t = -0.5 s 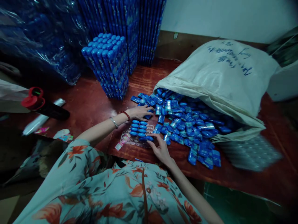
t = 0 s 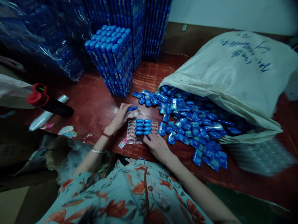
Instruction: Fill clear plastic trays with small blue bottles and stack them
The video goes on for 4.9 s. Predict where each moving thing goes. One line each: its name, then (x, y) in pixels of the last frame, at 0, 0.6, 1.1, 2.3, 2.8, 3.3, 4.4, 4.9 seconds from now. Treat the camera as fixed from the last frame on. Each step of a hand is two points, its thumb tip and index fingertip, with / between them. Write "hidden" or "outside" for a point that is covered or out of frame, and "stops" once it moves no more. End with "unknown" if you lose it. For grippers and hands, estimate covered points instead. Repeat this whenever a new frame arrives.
clear plastic tray: (142, 133) (142, 133) (142, 133) (142, 133) (142, 133) (142, 133) (146, 124) (147, 127)
small blue bottle: (132, 109) (138, 136) (138, 134) (141, 131) stops
small blue bottle: hidden hidden hidden (134, 144) (132, 139) (136, 140) hidden (142, 131)
small blue bottle: (162, 129) (162, 129) (162, 129) (157, 144) (153, 147) (149, 141) hidden (151, 133)
left hand: (130, 112)/(132, 105) (134, 140)/(140, 135) (137, 140)/(143, 134) (133, 141)/(135, 138) (130, 141)/(135, 137) (135, 144)/(140, 143) (147, 130)/(152, 119) (132, 122)/(132, 114)
right hand: (148, 139)/(144, 138) (150, 139)/(144, 135) (170, 138)/(162, 129) (158, 141)/(159, 137) (153, 150)/(155, 143) (150, 145)/(148, 139) (140, 141)/(148, 124) (159, 129)/(162, 117)

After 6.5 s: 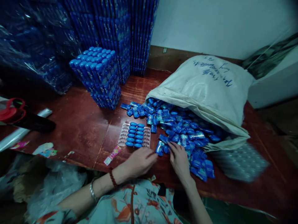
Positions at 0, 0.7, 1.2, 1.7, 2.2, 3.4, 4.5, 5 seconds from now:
small blue bottle: (160, 148) (162, 153) (121, 123) (124, 123) hidden (114, 127) stops
small blue bottle: (164, 139) (166, 138) (158, 134) (148, 128) (146, 129) (141, 130) stops
small blue bottle: hidden hidden hidden hidden hidden (109, 129) (121, 130) (119, 132)
small blue bottle: hidden hidden hidden hidden hidden (151, 135) (143, 133) (142, 133)
left hand: (152, 160)/(158, 155) (159, 159)/(168, 152) (121, 125)/(122, 122) (123, 126)/(126, 126) (126, 127)/(130, 128) (106, 131)/(107, 128) (121, 134)/(126, 132) (121, 137)/(126, 135)
right hand: (170, 148)/(166, 142) (167, 143)/(166, 134) (160, 135)/(161, 133) (151, 129)/(151, 126) (148, 132)/(144, 130) (158, 139)/(157, 134) (151, 136)/(144, 134) (149, 137)/(142, 132)

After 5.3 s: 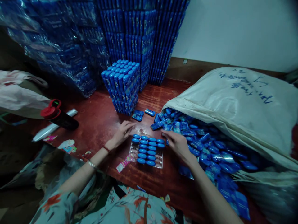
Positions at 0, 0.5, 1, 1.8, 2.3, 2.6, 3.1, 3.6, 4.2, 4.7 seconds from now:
small blue bottle: (137, 118) (136, 119) (128, 149) (134, 146) stops
small blue bottle: (156, 126) (159, 128) (169, 156) (159, 151) stops
small blue bottle: (139, 113) (139, 113) (139, 113) (139, 113) (139, 113) (139, 111) (127, 128) (131, 154) (133, 151) (133, 148)
small blue bottle: hidden hidden (160, 135) (160, 135) (160, 135) (159, 134) (165, 159) (158, 157) stops
left hand: (132, 128)/(137, 125) (137, 122)/(137, 120) (123, 150)/(126, 147) (132, 149)/(137, 148) (133, 133)/(137, 128) (141, 113)/(144, 108) (130, 129)/(128, 127) (127, 157)/(131, 152) (131, 156)/(135, 156) (127, 150)/(133, 141)
right hand: (164, 135)/(159, 131) (161, 130)/(159, 127) (173, 158)/(173, 154) (163, 154)/(156, 154) (167, 142)/(162, 137) (160, 138)/(156, 130) (170, 164)/(167, 158) (164, 162)/(155, 158) (164, 163)/(154, 155) (167, 148)/(162, 141)

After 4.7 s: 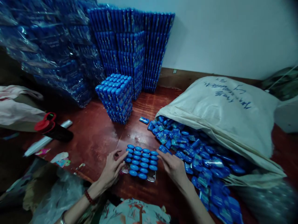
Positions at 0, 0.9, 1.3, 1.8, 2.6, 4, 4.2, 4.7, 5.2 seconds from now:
small blue bottle: (144, 120) (128, 132) (113, 161) (123, 164) (128, 162) (132, 157) stops
small blue bottle: hidden (167, 172) (153, 175) (150, 174) (160, 167) hidden hidden hidden (156, 165)
small blue bottle: hidden hidden hidden hidden hidden (173, 154) (169, 150) (180, 183) (126, 168)
small blue bottle: hidden hidden hidden hidden hidden (182, 180) (179, 183) (184, 192) (156, 176)
left hand: (122, 160)/(127, 151) (130, 133)/(131, 131) (114, 163)/(113, 159) (120, 170)/(127, 162) (125, 167)/(132, 164) (165, 159)/(170, 156) (170, 155)/(169, 152) (172, 180)/(178, 182) (123, 170)/(122, 166)
right hand: (160, 156)/(156, 149) (169, 175)/(167, 171) (160, 184)/(156, 178) (153, 178)/(147, 175) (165, 170)/(160, 169) (183, 186)/(177, 172) (185, 189)/(178, 176) (181, 194)/(180, 188) (163, 182)/(155, 175)

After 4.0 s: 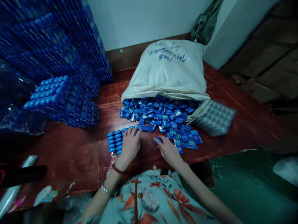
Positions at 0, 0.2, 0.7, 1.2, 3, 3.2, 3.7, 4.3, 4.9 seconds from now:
clear plastic tray: (122, 142) (122, 142) (122, 142) (122, 142) (40, 128) outside (39, 89) (38, 89) (44, 87)
small blue bottle: (142, 128) (142, 126) (151, 145) (108, 162) hidden hidden hidden hidden hidden
small blue bottle: (158, 141) (158, 144) (161, 149) (138, 151) hidden hidden hidden hidden hidden
left hand: (137, 135)/(141, 130) (143, 129)/(143, 127) (145, 147)/(150, 145) (107, 165)/(106, 162) outside outside (15, 121)/(4, 122) (93, 123)/(66, 131) (94, 119)/(70, 127)
right hand: (160, 145)/(153, 138) (162, 146)/(156, 140) (159, 152)/(158, 148) (144, 152)/(138, 151) (79, 95)/(79, 81) outside/(9, 52) (48, 55)/(48, 62) (93, 117)/(93, 108) (112, 131)/(112, 127)

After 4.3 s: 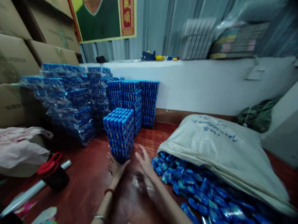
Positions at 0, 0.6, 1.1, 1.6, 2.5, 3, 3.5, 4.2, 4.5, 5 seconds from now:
clear plastic tray: (119, 119) (121, 119) (124, 115) (125, 112) stops
stack of filled bottle trays: (120, 137) (123, 136) (126, 129) (125, 125) (128, 125) stops
small blue bottle: hidden hidden hidden hidden hidden hidden hidden (167, 208) (167, 209) outside
left hand: (128, 158)/(107, 153) (129, 154)/(110, 151) (132, 149)/(114, 143) (132, 150)/(114, 145) (144, 188)/(142, 177) (146, 202)/(145, 189) (147, 202)/(146, 189) outside (147, 212)/(152, 207) (165, 189)/(169, 182)
right hand: (137, 154)/(138, 145) (140, 178)/(140, 173) (142, 179)/(138, 175) (157, 199)/(152, 192) unknown

